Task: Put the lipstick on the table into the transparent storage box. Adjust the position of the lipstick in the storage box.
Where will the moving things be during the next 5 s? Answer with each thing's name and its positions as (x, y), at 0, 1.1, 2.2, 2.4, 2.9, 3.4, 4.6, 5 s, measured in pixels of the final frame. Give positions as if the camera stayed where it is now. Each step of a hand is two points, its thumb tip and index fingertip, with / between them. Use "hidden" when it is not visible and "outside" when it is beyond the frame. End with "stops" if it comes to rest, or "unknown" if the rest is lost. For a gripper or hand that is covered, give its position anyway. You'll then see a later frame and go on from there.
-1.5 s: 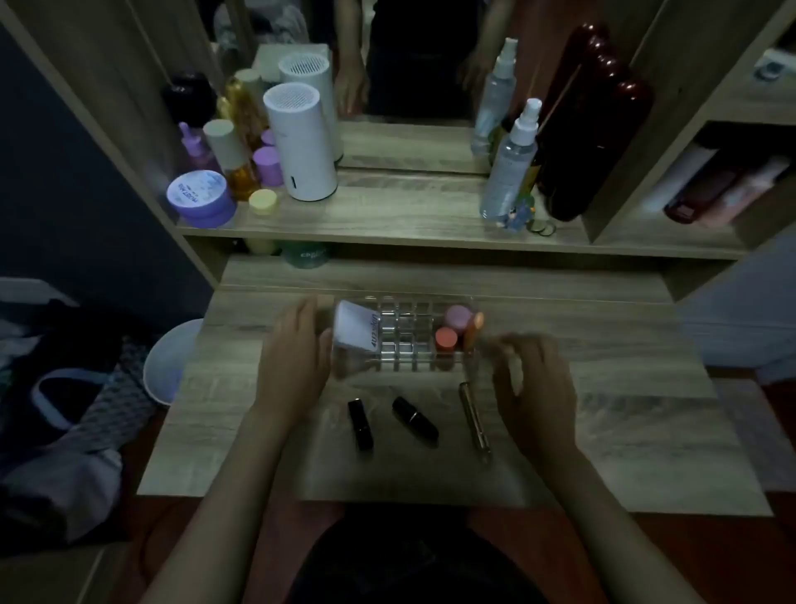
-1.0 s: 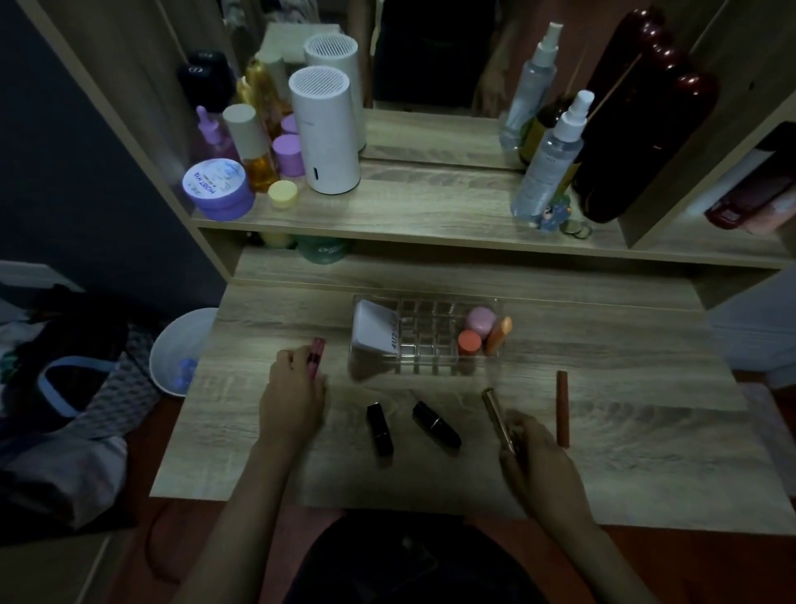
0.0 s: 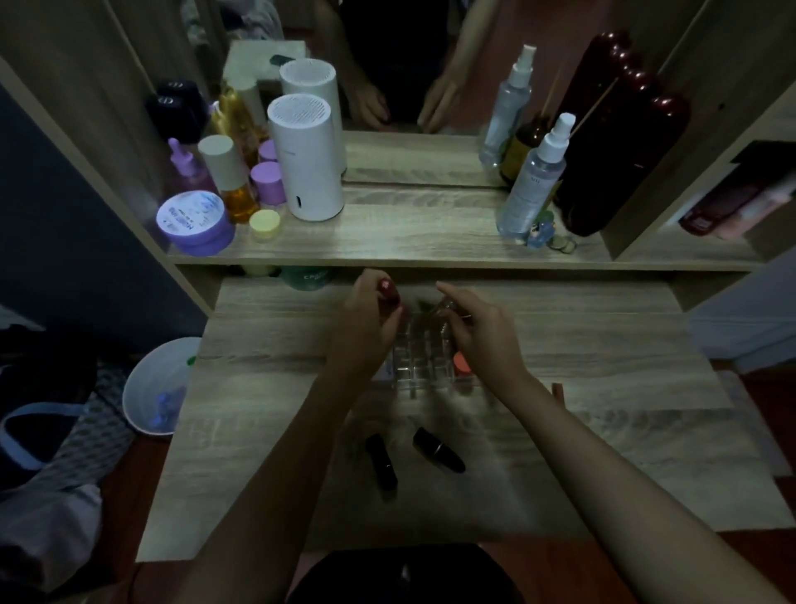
dark pink lip gloss tube: (388, 296) (402, 319) stops
gold lipstick with crystal cap: (439, 310) (425, 319) stops
slim reddish-brown lipstick: (558, 396) (558, 396) (513, 306) (478, 303) (445, 324) (452, 322) stops
square black lipstick: (381, 462) (381, 462) (381, 462) (381, 462) (381, 462) (380, 442) (401, 337) (404, 346)
rounded black lipstick: (439, 451) (439, 451) (439, 451) (439, 451) (439, 451) (439, 451) (453, 366) (428, 340)
left hand: (399, 308)/(391, 284) (403, 326)/(402, 302) (352, 343)/(348, 315) (337, 365)/(322, 344) (393, 451)/(370, 433) (393, 444)/(386, 424) (403, 353)/(406, 330) (399, 354)/(404, 341)
right hand: (449, 312)/(439, 281) (572, 333)/(566, 324) (515, 313)/(495, 294) (478, 310)/(469, 307) (454, 326)/(438, 328) (472, 332)/(457, 267) (456, 376)/(450, 357) (441, 343)/(426, 323)

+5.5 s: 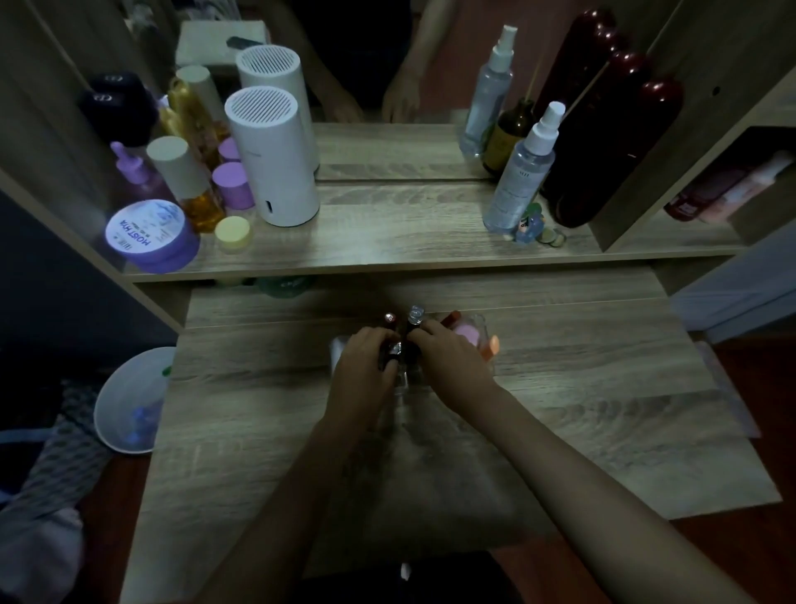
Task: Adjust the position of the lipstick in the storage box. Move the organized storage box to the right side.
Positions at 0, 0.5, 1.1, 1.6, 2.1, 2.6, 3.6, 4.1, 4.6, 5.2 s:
slim reddish-brown lipstick: (446, 323) (440, 327) (434, 313) (434, 312) (432, 324) (432, 324) (432, 324) (432, 324) (432, 324) (442, 323)
left hand: (391, 363)/(396, 341) (415, 316)/(417, 288) (417, 317)/(423, 297) (410, 307)/(406, 283) (301, 350)/(322, 353) (314, 356)/(330, 358) (395, 315)/(395, 303) (386, 311)/(379, 288) (288, 338)/(302, 340) (326, 349)/(355, 349)
right hand: (423, 352)/(408, 338) (452, 324)/(448, 301) (438, 301)/(433, 304) (437, 306)/(435, 281) (510, 328)/(494, 323) (510, 343)/(483, 351) (411, 309)/(407, 295) (415, 316)/(413, 297) (545, 308)/(514, 307) (542, 342)/(507, 340)

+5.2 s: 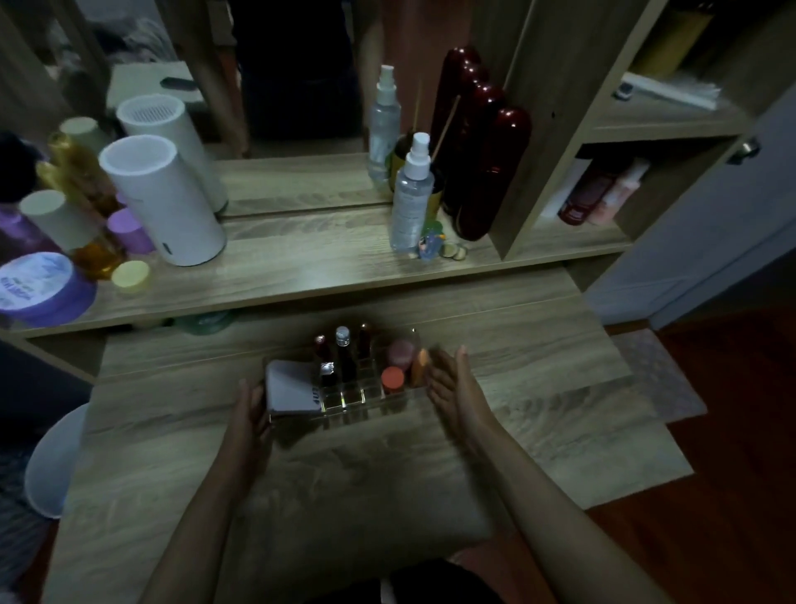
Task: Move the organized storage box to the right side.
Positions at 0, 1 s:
transparent storage box: (345, 381) (535, 341)
dark pink lip gloss tube: (322, 349) (506, 314)
gold lipstick with crystal cap: (345, 346) (535, 311)
slim reddish-brown lipstick: (364, 342) (547, 308)
square black lipstick: (328, 374) (522, 333)
rounded black lipstick: (348, 370) (535, 332)
left hand: (247, 382)/(282, 378) (453, 341)/(480, 348)
right hand: (460, 350)/(433, 351) (641, 319)/(593, 322)

